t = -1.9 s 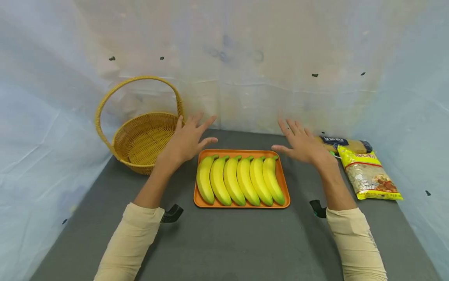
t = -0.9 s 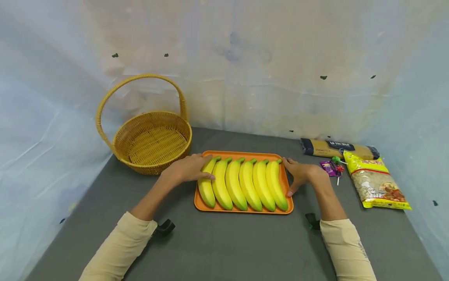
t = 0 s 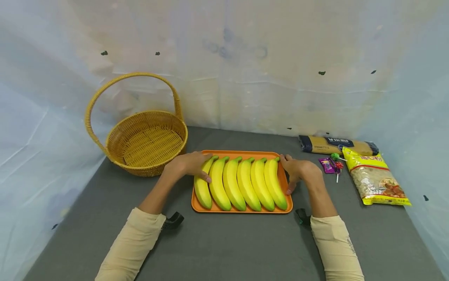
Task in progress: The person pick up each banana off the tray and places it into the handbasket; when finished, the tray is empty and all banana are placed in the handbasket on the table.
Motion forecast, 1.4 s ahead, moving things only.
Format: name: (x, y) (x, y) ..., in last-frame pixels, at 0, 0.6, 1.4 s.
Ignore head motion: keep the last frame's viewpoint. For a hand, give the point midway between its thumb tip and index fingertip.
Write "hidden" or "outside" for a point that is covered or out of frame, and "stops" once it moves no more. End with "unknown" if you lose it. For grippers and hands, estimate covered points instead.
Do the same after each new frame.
yellow banana: (201, 183) (203, 176) (166, 125)
left hand: (210, 168) (214, 163) (171, 120)

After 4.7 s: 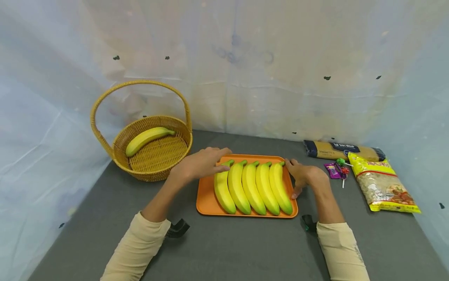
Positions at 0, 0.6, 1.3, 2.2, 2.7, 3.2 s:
yellow banana: (221, 187) (221, 188) (219, 182) (215, 156) (186, 138) (153, 133)
left hand: (228, 161) (230, 171) (230, 166) (223, 148) (190, 136) (151, 131)

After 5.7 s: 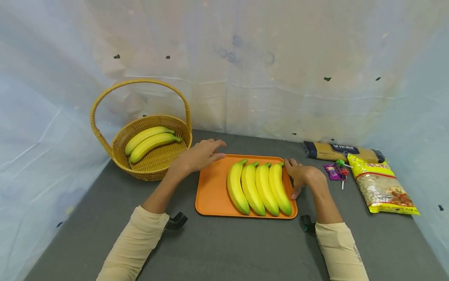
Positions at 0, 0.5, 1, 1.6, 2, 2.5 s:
yellow banana: (234, 187) (234, 187) (233, 188) (226, 170) (220, 159) (200, 144)
left hand: (223, 152) (238, 172) (237, 171) (233, 158) (227, 147) (205, 139)

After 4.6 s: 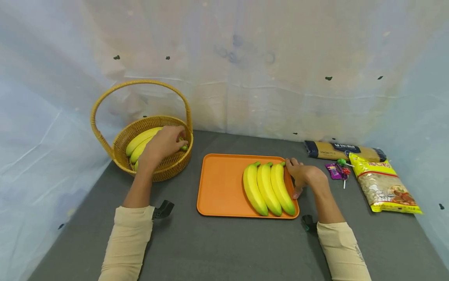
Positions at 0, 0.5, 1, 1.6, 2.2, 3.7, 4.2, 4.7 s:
yellow banana: (250, 189) (250, 189) (247, 189) (233, 169) (197, 137) (147, 130) (142, 129) (129, 137)
left hand: (183, 142) (241, 159) (252, 185) (240, 168) (204, 128) (141, 128) (138, 127) (162, 116)

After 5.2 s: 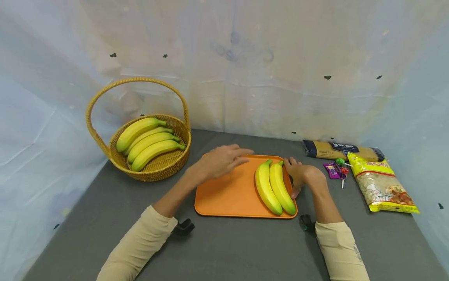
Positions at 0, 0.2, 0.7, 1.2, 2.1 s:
yellow banana: (263, 187) (263, 187) (242, 174) (236, 167) (162, 124)
left hand: (247, 157) (265, 184) (246, 182) (239, 167) (164, 125)

